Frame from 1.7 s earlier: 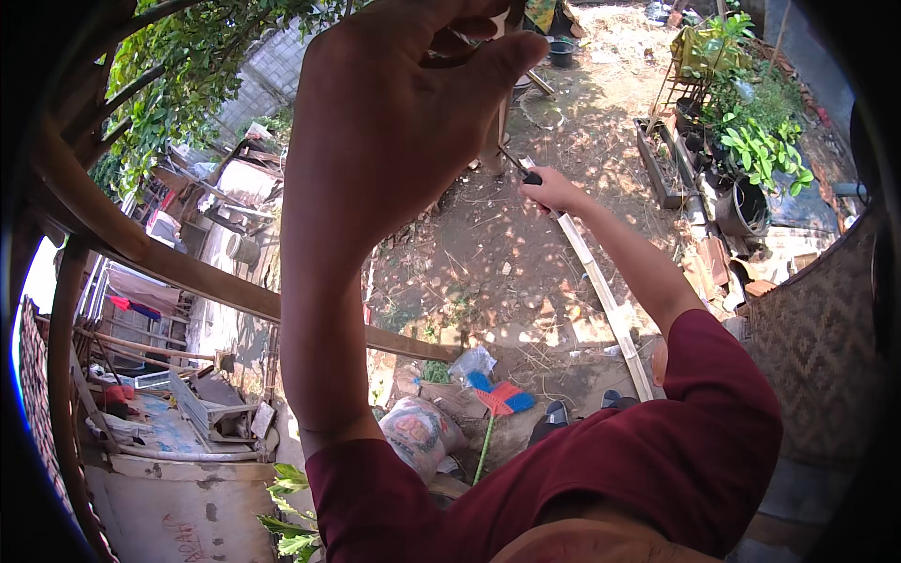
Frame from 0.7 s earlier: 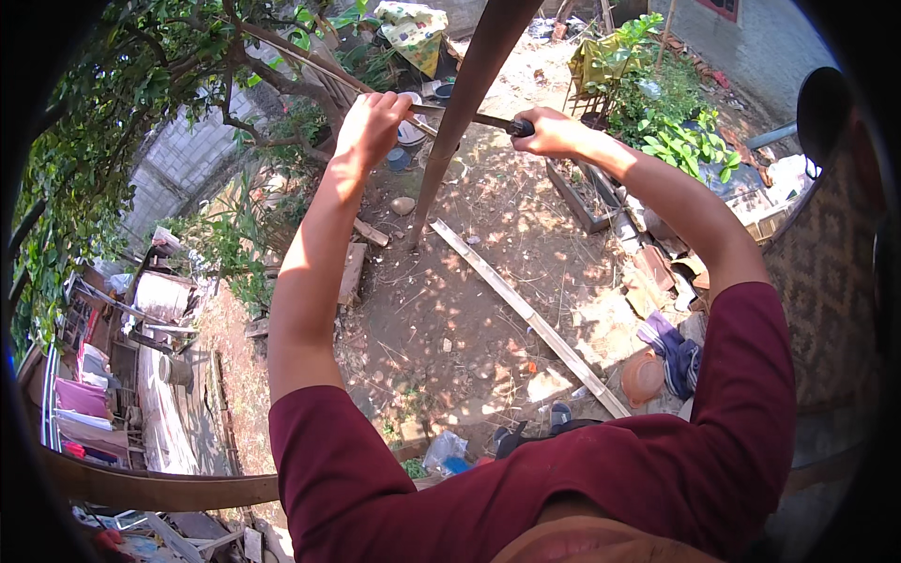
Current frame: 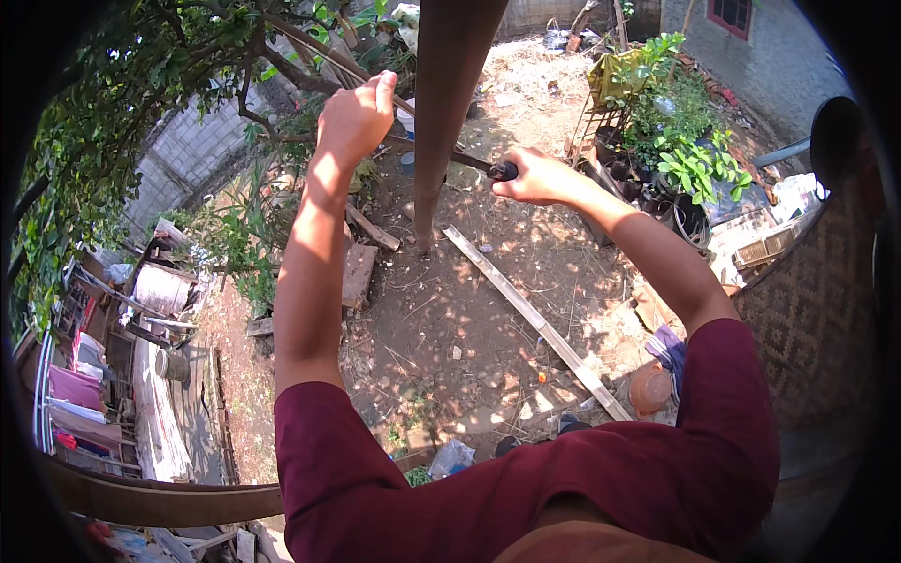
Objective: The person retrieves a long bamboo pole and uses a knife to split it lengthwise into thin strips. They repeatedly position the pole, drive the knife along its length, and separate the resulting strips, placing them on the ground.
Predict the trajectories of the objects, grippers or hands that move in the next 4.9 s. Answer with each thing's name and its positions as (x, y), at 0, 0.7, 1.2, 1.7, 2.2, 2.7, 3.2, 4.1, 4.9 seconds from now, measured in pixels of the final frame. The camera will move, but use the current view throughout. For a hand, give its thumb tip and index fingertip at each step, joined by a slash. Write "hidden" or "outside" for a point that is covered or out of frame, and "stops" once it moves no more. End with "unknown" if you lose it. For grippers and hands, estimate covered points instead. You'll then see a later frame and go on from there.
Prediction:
long knife with black handle: (465, 159) (472, 156) (403, 209) (407, 203) (407, 232) (413, 199) (366, 264) (382, 252) (400, 245)
long bamboo pole: (442, 106) (457, 101) (375, 95) (336, 122) (343, 133) (360, 125) (307, 169) (228, 267) (323, 154)
left hand: (383, 69)/(377, 71) (410, 96)/(408, 70) (394, 102)/(368, 97) (268, 82)/(276, 65) (342, 164)/(334, 147) (307, 169)/(335, 145) (323, 187)/(308, 170) (120, 324)/(162, 249) (348, 150)/(307, 111)
right hand: (496, 190)/(504, 174) (489, 196)/(515, 204) (380, 214)/(389, 215) (444, 234)/(452, 208) (445, 245)/(453, 223) (451, 231)/(458, 207) (350, 272)/(363, 274) (414, 272)/(411, 260) (384, 271)/(393, 268)

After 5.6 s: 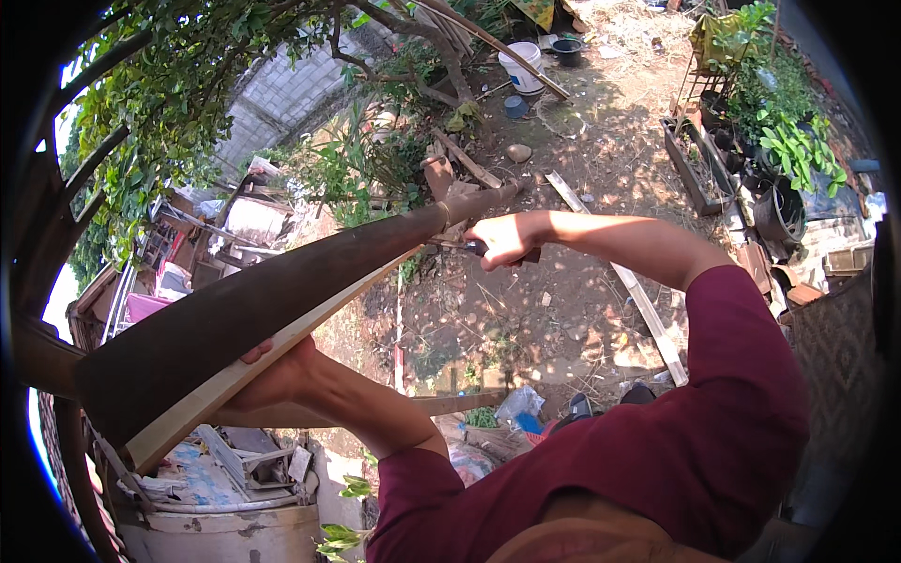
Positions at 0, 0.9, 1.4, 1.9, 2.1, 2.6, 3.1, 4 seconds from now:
long knife with black handle: (453, 245) (424, 182) (470, 161) (488, 189) (477, 194) (507, 228) (556, 294) (537, 283)
long bamboo pole: (331, 267) (318, 149) (379, 83) (361, 105) (350, 121) (417, 283) outside outside
left hand: (177, 393)/(205, 339) (182, 178)/(179, 178) (229, 46)/(230, 25) unknown
right hand: (488, 264)/(471, 249) (433, 223)/(439, 209) (479, 191)/(480, 181) (486, 221)/(493, 215) (483, 231)/(487, 219) (521, 266)/(518, 240) (561, 326)/(577, 326) (545, 316)/(558, 307)

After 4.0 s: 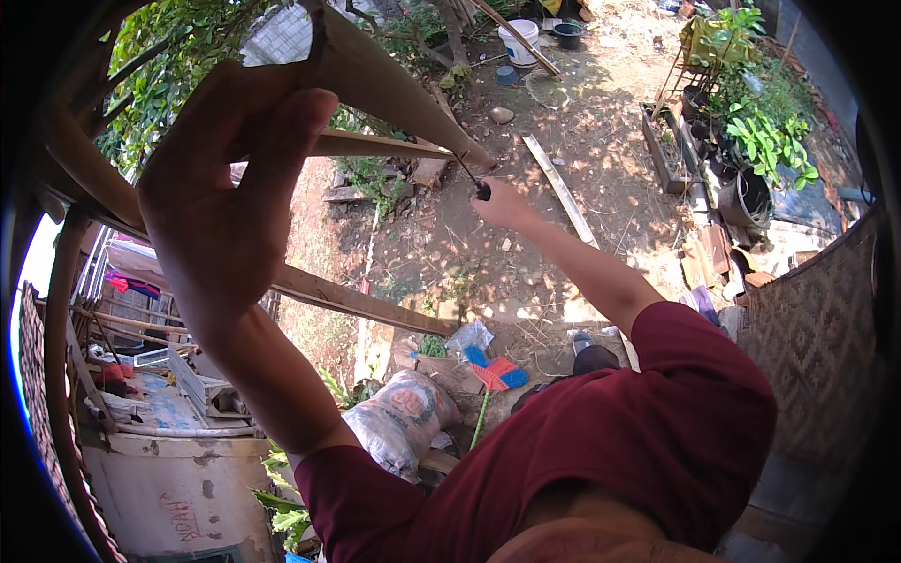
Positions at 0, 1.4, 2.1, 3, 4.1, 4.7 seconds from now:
long knife with black handle: (467, 169) (441, 81) (450, 185) (480, 117) (462, 74) (463, 126)
long bamboo pole: (394, 96) (499, 127) (501, 178) (487, 61) (481, 38) (485, 37)
short thick bamboo piece: hidden (643, 479) (608, 497) (665, 175) (565, 37) (550, 93)
left hand: (326, 105)/(314, 78) (421, 119)/(407, 149) (434, 228)/(424, 241) (468, 144)/(442, 157) (460, 89)/(428, 108) (457, 130)/(432, 144)
right hand: (472, 194)/(484, 192) (613, 395)/(613, 398) (600, 492)/(605, 503) (658, 236)/(690, 192) (581, 75)/(604, 19) (573, 137)/(589, 96)

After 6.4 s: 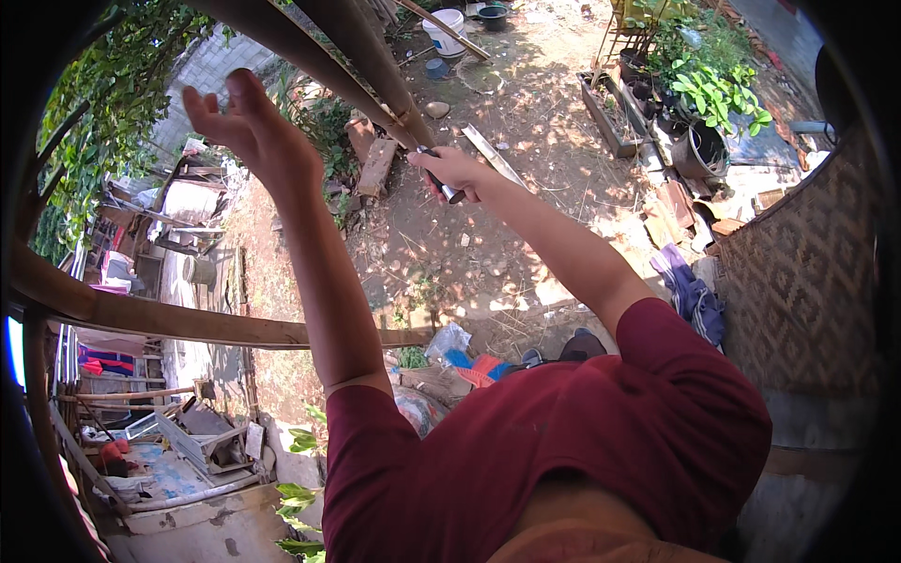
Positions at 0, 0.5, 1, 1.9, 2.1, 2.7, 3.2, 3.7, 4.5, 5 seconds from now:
long knife with black handle: (422, 149) (438, 123) (475, 195) (787, 400) (645, 545) outside outside outside outside outside
long bamboo pole: (359, 70) (359, 82) (361, 118) (658, 550) outside outside outside outside outside outside
right hand: (416, 160)/(424, 174) (477, 145)/(482, 130) (483, 228)/(491, 237) (731, 475)/(740, 457) (703, 526)/(705, 517) (672, 551)/(671, 552) (675, 546)/(671, 554) (669, 555)/(670, 544) outside outside

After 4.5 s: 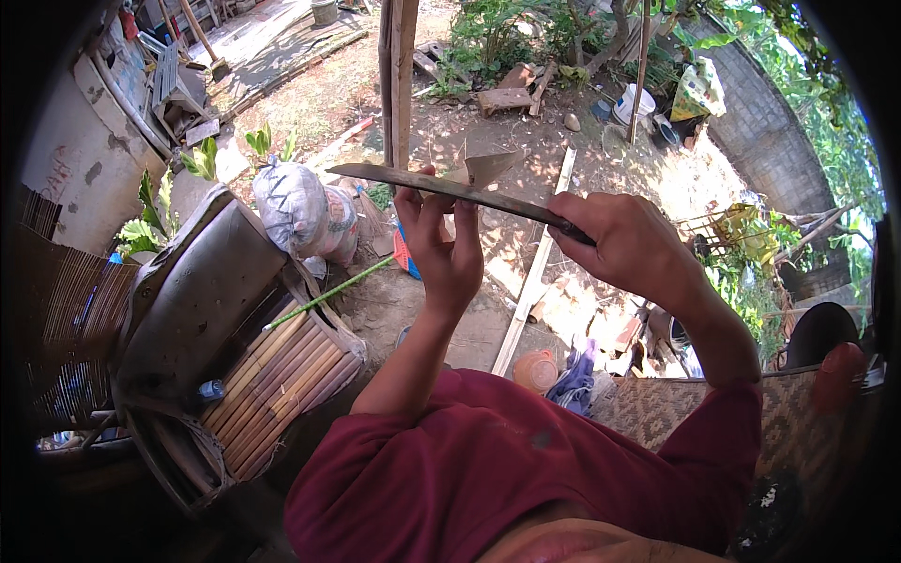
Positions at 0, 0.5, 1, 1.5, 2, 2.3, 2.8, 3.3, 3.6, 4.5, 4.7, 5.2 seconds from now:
long knife with black handle: (458, 191) (454, 187) (449, 209) (457, 177) (465, 166) (462, 157) (461, 171) (467, 175) (468, 170) (489, 152) (487, 169) (503, 145)
long bamboo pole: (481, 169) (487, 162) (492, 158) (490, 155) (486, 152) (483, 150) (486, 157) (494, 157) (493, 153) (500, 139) (503, 158) (517, 141)
left hand: (464, 198)/(463, 181) (468, 194)/(466, 180) (480, 188)/(482, 180) (475, 188)/(473, 171) (474, 181)/(468, 176) (458, 196)/(433, 179) (469, 181)/(467, 176) (477, 184)/(474, 168) (472, 180)/(472, 167) (81, 332)/(44, 202) (405, 55)/(389, 43) (376, 43)/(378, 24)
right hand: (560, 236)/(563, 213) (567, 236)/(563, 204) (572, 249)/(564, 214) (572, 228)/(570, 194) (573, 211)/(578, 201) (567, 197)/(568, 186) (565, 215)/(572, 202) (573, 222)/(579, 207) (573, 218)/(577, 201) (585, 196)/(586, 186) (571, 197)/(573, 185) (575, 183)/(578, 172)

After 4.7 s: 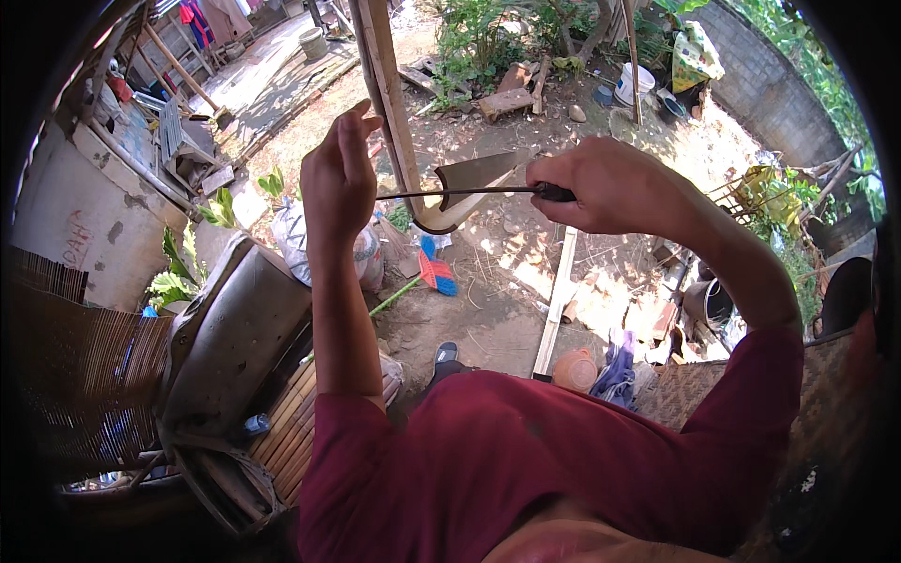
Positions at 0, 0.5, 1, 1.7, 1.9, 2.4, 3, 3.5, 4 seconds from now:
long knife with black handle: (458, 191) (476, 161) (499, 89) (554, 57) (571, 50) (595, 54) (636, 122) (712, 276) (752, 273)
long bamboo pole: (472, 177) (490, 153) (486, 80) (526, 40) (548, 35) (583, 22) (611, 28) (727, 112) (755, 201)
left hand: (343, 107)/(336, 93) (311, 107)/(316, 82) (445, 74)/(424, 64) (516, 5)/(507, 1) (552, 0)/outside outside outside (760, 90)/(772, 87) (769, 190)/(776, 181)
right hand: (545, 204)/(548, 189) (555, 185)/(558, 172) (543, 125)/(549, 125) (568, 104)/(574, 102) (586, 90)/(593, 88) (589, 83)/(600, 87) (631, 170)/(624, 174) (677, 321)/(672, 313) (705, 302)/(714, 295)

